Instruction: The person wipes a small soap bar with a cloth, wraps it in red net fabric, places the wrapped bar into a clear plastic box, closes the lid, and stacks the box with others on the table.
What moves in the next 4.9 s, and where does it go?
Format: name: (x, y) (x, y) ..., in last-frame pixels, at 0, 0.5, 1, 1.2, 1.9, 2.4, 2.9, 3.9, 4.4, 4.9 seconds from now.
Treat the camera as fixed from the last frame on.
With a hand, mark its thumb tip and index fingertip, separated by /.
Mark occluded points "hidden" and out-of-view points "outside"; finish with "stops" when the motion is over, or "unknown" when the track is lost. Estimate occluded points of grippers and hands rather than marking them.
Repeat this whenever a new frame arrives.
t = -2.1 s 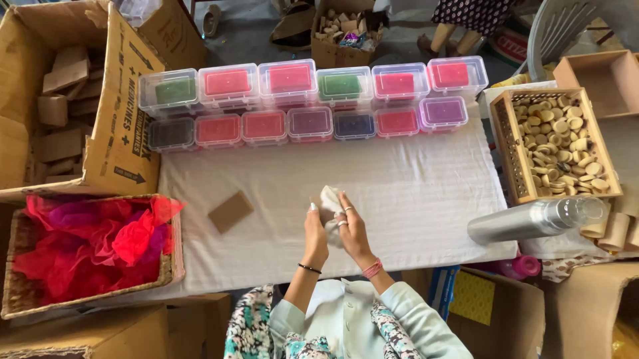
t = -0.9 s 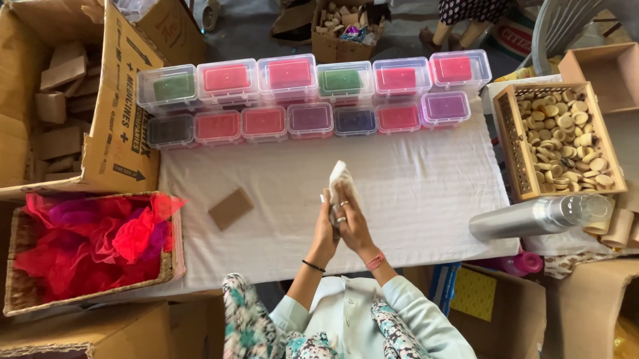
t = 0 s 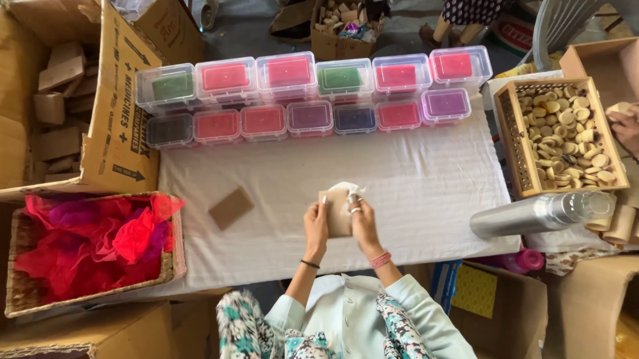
white wiping cloth: (348, 191) (347, 189) (330, 185) (341, 192) (331, 183) (329, 186) (345, 203) (346, 197) (352, 200) (327, 195)
tan slotted rectangular block: (336, 213) (328, 206) (335, 223) (338, 220) (324, 212) (335, 226) (328, 214) (346, 223) (341, 206) (324, 214)
left hand: (323, 201)/(330, 207) (322, 204)/(336, 200) (326, 207)/(338, 209) (329, 207)/(337, 216) (315, 207)/(330, 200) (322, 209)/(336, 213) (311, 211)/(307, 202) (338, 212)/(347, 220) (329, 200)/(339, 209) (319, 195)/(339, 188)
right hand: (353, 200)/(347, 207) (342, 210)/(337, 203) (332, 201)/(333, 196) (346, 196)/(343, 197) (334, 203)/(332, 188) (333, 203)/(334, 194) (347, 209)/(337, 208) (355, 198)/(354, 198) (355, 205)/(347, 202) (327, 220)/(326, 203)

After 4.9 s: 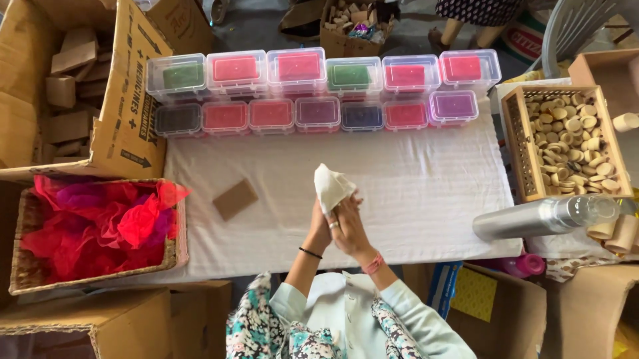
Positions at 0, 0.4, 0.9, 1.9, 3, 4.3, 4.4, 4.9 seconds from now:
white wiping cloth: (332, 187) (338, 180) (364, 185) (386, 206) (388, 209) (310, 171) (311, 171) (318, 180)
tan slotted rectangular block: (327, 207) (333, 200) (332, 185) (398, 183) stops
tan slotted rectangular block: (235, 199) (235, 199) (235, 199) (244, 190) (294, 213) (297, 166) (299, 164) (309, 162)
left hand: (324, 188)/(344, 182) (326, 185)/(356, 184) (313, 177)/(336, 173) (258, 209)/(237, 186) (303, 224)/(286, 213) (297, 186)/(317, 178) (298, 183)/(316, 176) (299, 175)/(321, 172)
right hand: (331, 213)/(330, 196) (339, 208)/(337, 192) (364, 202)/(364, 193) (384, 228)/(385, 210) (385, 230)/(388, 218) (309, 212)/(302, 191) (310, 208)/(301, 190) (325, 207)/(316, 199)

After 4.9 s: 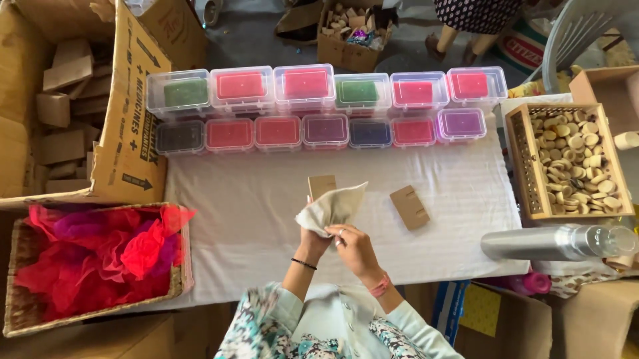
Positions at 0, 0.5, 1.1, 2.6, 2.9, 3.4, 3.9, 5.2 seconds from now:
white wiping cloth: (330, 208) (341, 214) (335, 205) (322, 195) (347, 194) (333, 189) (333, 186) (327, 180)
tan slotted rectangular block: (323, 192) (327, 195) (333, 198) (325, 215) (336, 208) (333, 219) hidden hidden
left hand: (307, 200)/(330, 196) (330, 204)/(347, 198) (326, 207)/(345, 200) (314, 206)/(330, 200) (322, 207)/(332, 204) (329, 211)/(342, 202) (324, 203)/(346, 196) (321, 205)/(338, 198)
right hand: (339, 237)/(329, 228) (366, 205)/(357, 193) (340, 241)/(333, 219) (331, 228)/(325, 206) (353, 209)/(350, 195) (339, 208)/(342, 184) (341, 203)/(341, 179) (331, 201)/(328, 178)

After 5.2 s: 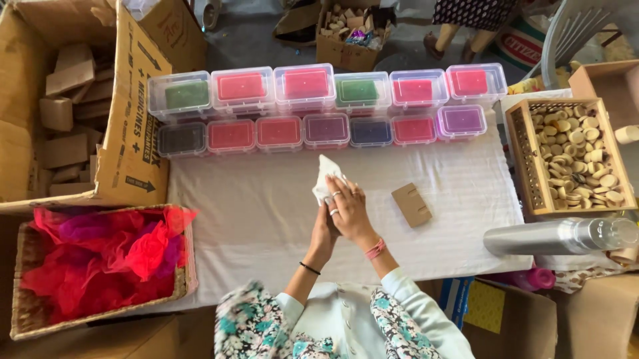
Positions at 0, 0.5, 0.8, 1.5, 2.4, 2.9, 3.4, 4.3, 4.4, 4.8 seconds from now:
white wiping cloth: (327, 179) (338, 184) (345, 193) (348, 204) (333, 241) (334, 186) (333, 188) (347, 193) (344, 199) (322, 216)
tan slotted rectangular block: hidden (342, 218) (334, 215) (329, 214) (319, 204) (329, 209) (331, 208) (344, 222) (333, 218) (323, 206)
left hand: (322, 205)/(339, 198) (330, 210)/(338, 207) (324, 210)/(332, 207) (318, 212)/(323, 208) (310, 202)/(317, 192) (316, 206)/(342, 203) (323, 207)/(335, 199) (331, 211)/(341, 216) (321, 210)/(323, 205) (316, 211)/(334, 201)
right hand: (332, 201)/(328, 178) (351, 197)/(350, 190) (348, 209)/(349, 193) (359, 215)/(357, 213) (343, 235)/(338, 224) (335, 214)/(342, 189) (331, 219)/(342, 196) (356, 196)/(350, 193) (348, 205)/(343, 198) (329, 227)/(329, 203)

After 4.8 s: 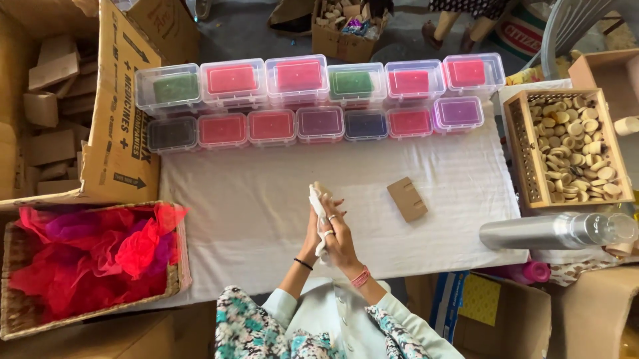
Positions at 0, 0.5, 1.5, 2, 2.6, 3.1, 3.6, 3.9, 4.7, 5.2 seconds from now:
white wiping cloth: (318, 209) (331, 191) (369, 231) stops
tan slotted rectangular block: (407, 199) (407, 199) (407, 199) (408, 207) (410, 206) (411, 208) (413, 216) (398, 206) (352, 243) (352, 237)
tan slotted rectangular block: (319, 199) (321, 203) (331, 209) (341, 217) (324, 222) (322, 222) (321, 219) (338, 220) (337, 239) (337, 233)
left hand: (313, 204)/(331, 195) (315, 202)/(333, 198) (313, 206)/(324, 201) (321, 203)/(344, 201) (304, 213)/(322, 211) (308, 216)/(325, 210) (318, 216)/(324, 212) (329, 215)/(337, 214) (338, 232)/(340, 224) (327, 225)/(350, 224)
right hand: (325, 221)/(326, 196) (334, 213)/(334, 195) (372, 228)/(380, 210) (398, 225)/(420, 208) (399, 227)/(420, 210) (399, 225)/(421, 210) (402, 226)/(431, 214) (401, 216)/(405, 207) (347, 271)/(347, 212) (342, 265)/(352, 207)

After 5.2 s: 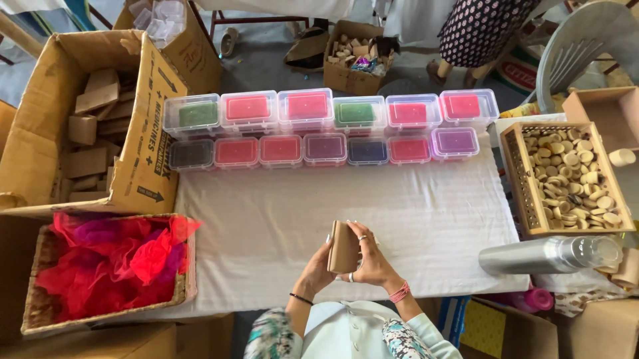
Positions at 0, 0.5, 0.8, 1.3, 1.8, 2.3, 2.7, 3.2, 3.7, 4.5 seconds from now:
white wiping cloth: (367, 245) (367, 245) (357, 243) (330, 230) (324, 224) (331, 219) (350, 240) (343, 235) (342, 231) (346, 220)
tan slotted rectangular block: (346, 247) (343, 251) (330, 239) (330, 238) (331, 236) (331, 235) (342, 234) (337, 222) stops
tan slotted rectangular block: (335, 246) (336, 250) (323, 240) (325, 238) (327, 237) (328, 235) (334, 234) (333, 223) stops
left hand: (327, 238)/(349, 239) (329, 243)/(350, 243) (317, 233)/(333, 232) (333, 233)/(344, 230) (332, 232)/(340, 225) (322, 226)/(336, 223) (325, 228)/(339, 227) (328, 226)/(323, 215) (327, 225)/(324, 213) (329, 225)/(339, 217)
right hand: (339, 278)/(350, 221) (335, 282)/(345, 223) (355, 243)/(351, 228) (345, 239)/(335, 218) (334, 230)/(327, 209) (335, 229)/(331, 210) (350, 226)/(351, 213) (350, 236)/(353, 212) (350, 229)/(353, 204) (337, 240)/(340, 214)

